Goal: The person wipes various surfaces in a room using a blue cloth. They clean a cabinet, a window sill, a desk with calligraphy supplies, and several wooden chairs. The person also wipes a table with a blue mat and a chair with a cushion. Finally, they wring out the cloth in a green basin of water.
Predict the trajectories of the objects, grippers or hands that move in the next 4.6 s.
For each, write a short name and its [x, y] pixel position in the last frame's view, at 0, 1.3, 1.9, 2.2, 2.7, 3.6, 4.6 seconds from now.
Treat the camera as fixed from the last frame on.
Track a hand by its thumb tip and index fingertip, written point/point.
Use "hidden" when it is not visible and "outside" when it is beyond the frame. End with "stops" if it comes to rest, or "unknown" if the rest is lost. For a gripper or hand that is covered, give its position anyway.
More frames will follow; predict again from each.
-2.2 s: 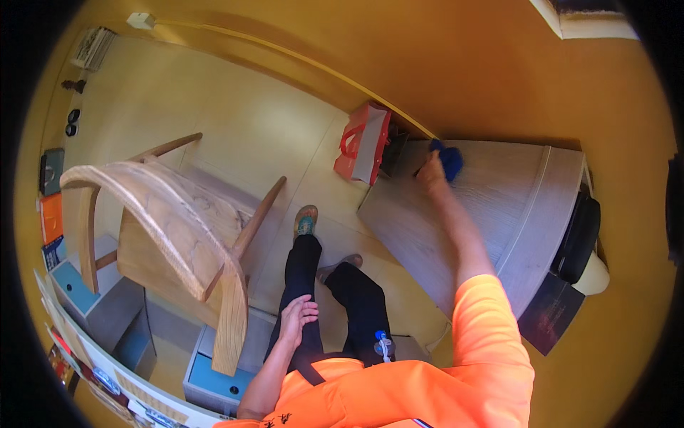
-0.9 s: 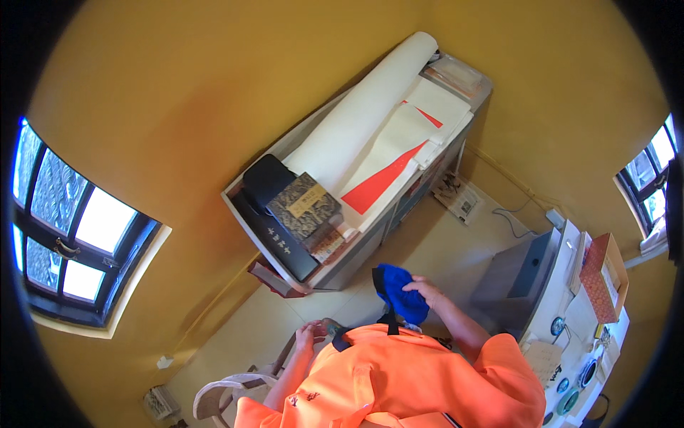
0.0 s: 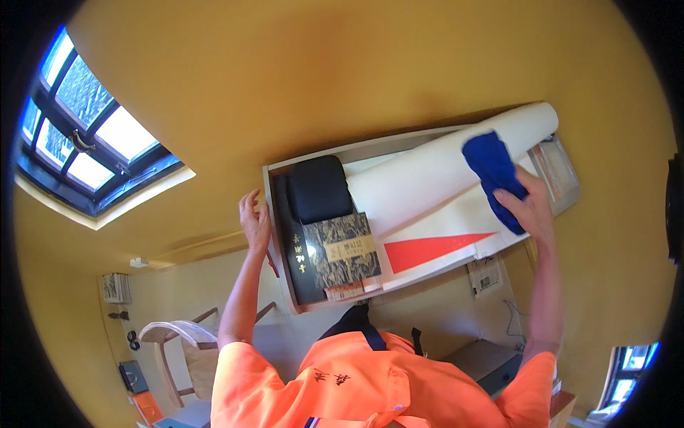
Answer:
blue cloth: [494, 174] [399, 141] [295, 154] [334, 141] [461, 194] [513, 294] [561, 241]
left hand: [262, 203]/[256, 190] [269, 204]/[264, 189] [274, 202]/[266, 188] [272, 202]/[267, 188] [234, 203]/[230, 192] [541, 185]/[545, 188] [555, 219]/[560, 222]
right hand: [501, 196]/[495, 175] [402, 134]/[398, 133] [276, 171]/[275, 169] [302, 156]/[301, 153] [471, 189]/[458, 174] [521, 291]/[518, 287] [564, 238]/[562, 231]

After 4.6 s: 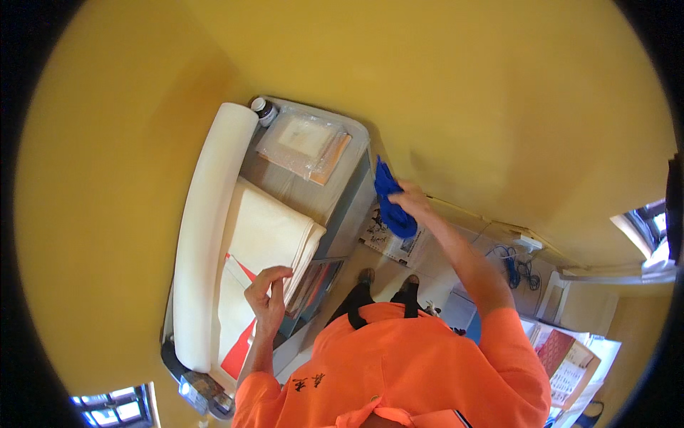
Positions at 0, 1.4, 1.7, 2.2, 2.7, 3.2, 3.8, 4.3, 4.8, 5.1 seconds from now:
blue cloth: [392, 203] [269, 177] [292, 191] [382, 219] [387, 228] [387, 225] [337, 134] [270, 113] [266, 109] [265, 98]
left hand: [278, 277]/[287, 273] [278, 280]/[285, 275] [289, 261]/[297, 257] [290, 205]/[294, 195] [257, 124]/[258, 111] [256, 125]/[252, 117] [263, 114]/[256, 111] [268, 125]/[262, 124] stops
right hand: [392, 198]/[387, 188] [287, 196]/[268, 183] [306, 214]/[294, 199] [404, 220]/[386, 201] [412, 226]/[396, 210] [410, 228]/[398, 210] [345, 134]/[343, 114] [262, 110]/[256, 104] [265, 102]/[267, 94] [266, 92]/[263, 79]

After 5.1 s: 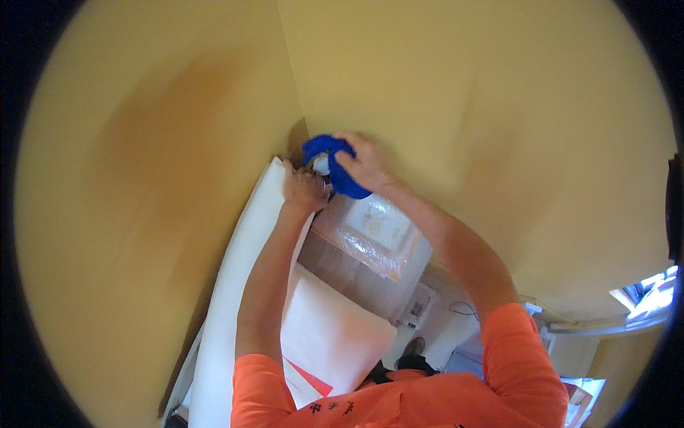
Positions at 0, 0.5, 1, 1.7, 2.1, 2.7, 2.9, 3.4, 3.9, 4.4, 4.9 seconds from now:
blue cloth: [338, 165] [432, 225] [446, 358] [445, 378] [430, 276] [409, 249] [374, 300] [386, 272] [352, 320] [438, 316] [508, 367]
left hand: [323, 190]/[312, 184] [365, 223]/[369, 207] [371, 237]/[377, 220] [418, 375]/[419, 372] [385, 393]/[387, 388] [356, 404]/[357, 399] [348, 404]/[349, 398] [354, 383]/[353, 374] [358, 374]/[355, 367] [359, 369]/[361, 364] [394, 372]/[394, 371]
right hand: [341, 157]/[338, 138] [440, 226]/[439, 211] [453, 346]/[452, 337] [454, 371]/[450, 364] [437, 272]/[438, 258] [402, 265]/[409, 251] [371, 305]/[375, 294] [378, 277]/[386, 268] [351, 314]/[352, 312] [428, 332]/[433, 319] [496, 379]/[504, 372]

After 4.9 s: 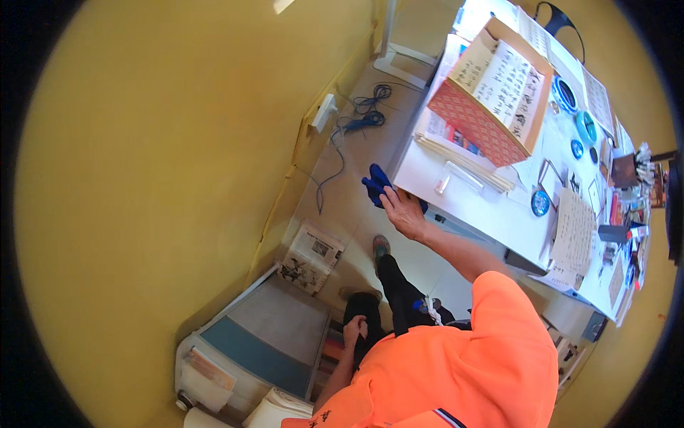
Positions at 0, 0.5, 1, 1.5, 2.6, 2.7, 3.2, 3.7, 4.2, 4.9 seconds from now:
blue cloth: [381, 188] [478, 246] [372, 231] [375, 239] outside outside outside outside outside outside
left hand: [363, 322]/[363, 318] [332, 322]/[334, 319] [340, 297]/[340, 293] [346, 223]/[348, 213] [228, 80]/[233, 71] [230, 79]/[236, 71] [228, 85]/[236, 74] [228, 83]/[236, 77] [226, 82]/[237, 74] [232, 104]/[236, 89]
right hand: [393, 209]/[386, 196] [483, 243]/[490, 238] [383, 236]/[381, 216] [380, 239]/[366, 215] outside outside outside outside outside outside

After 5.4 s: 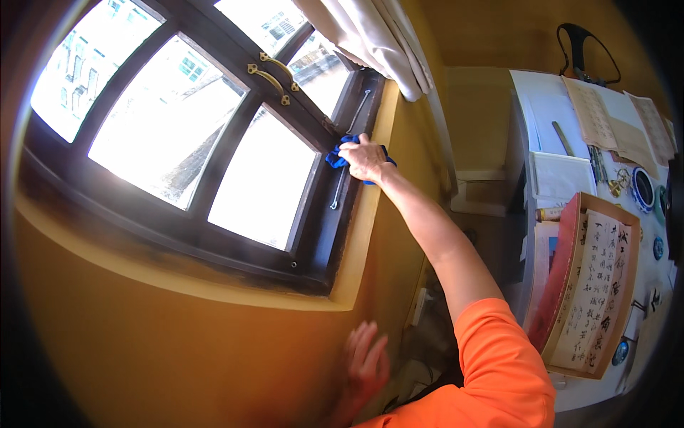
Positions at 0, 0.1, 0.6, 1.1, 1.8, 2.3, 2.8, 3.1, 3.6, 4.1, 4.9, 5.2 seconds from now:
blue cloth: [351, 156] [343, 152] [314, 230] [335, 191] [369, 109] [382, 86] [381, 80] [386, 91] [365, 130] [254, 89] [386, 302] [417, 389]
left hand: [379, 351]/[382, 341] [377, 320]/[374, 303] [384, 286]/[370, 263] [384, 280]/[363, 255] [384, 288]/[363, 262] [385, 285]/[365, 258] [386, 291]/[367, 264] [387, 292]/[367, 262] [386, 285]/[367, 260] [389, 278]/[373, 252] [364, 264]/[351, 246] [375, 268]/[354, 242]
right hand: [353, 161]/[347, 157] [347, 154]/[337, 147] [304, 263]/[305, 255] [324, 182]/[321, 180] [370, 115]/[369, 113] [385, 74]/[379, 69] [384, 81]/[384, 78] [384, 85]/[375, 80] [372, 141]/[362, 138] [266, 86]/[252, 74] [388, 299]/[381, 269] [415, 387]/[408, 364]

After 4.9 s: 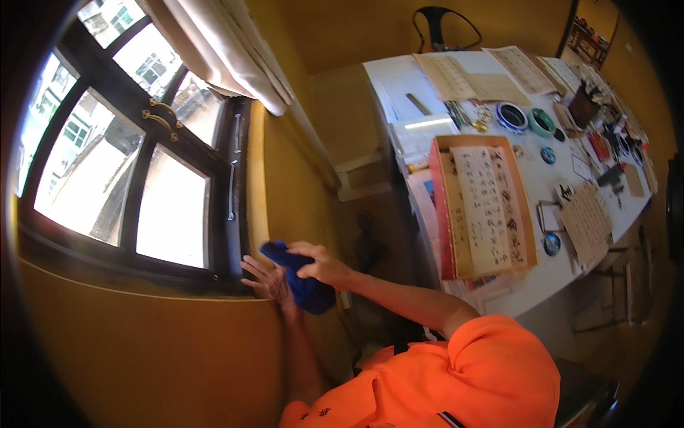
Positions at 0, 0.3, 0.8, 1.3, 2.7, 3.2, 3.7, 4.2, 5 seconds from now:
blue cloth: [301, 278] [371, 346] [475, 350] [574, 330] [635, 320] [638, 317] [647, 311] [651, 318] [652, 269]
left hand: [275, 263]/[258, 249] [285, 263]/[259, 245] [313, 277]/[308, 264] [465, 341]/[460, 339] [615, 313]/[611, 312] [626, 310]/[622, 311] [622, 312]/[618, 313] [622, 318]/[618, 319] [650, 268]/[648, 259]
right hand: [301, 274]/[286, 253] [368, 344]/[350, 329] [481, 353]/[465, 332] [578, 329]/[578, 318] [638, 320]/[638, 312] [640, 315]/[639, 309] [648, 310]/[647, 302] [652, 318]/[651, 310] [656, 267]/[655, 262]

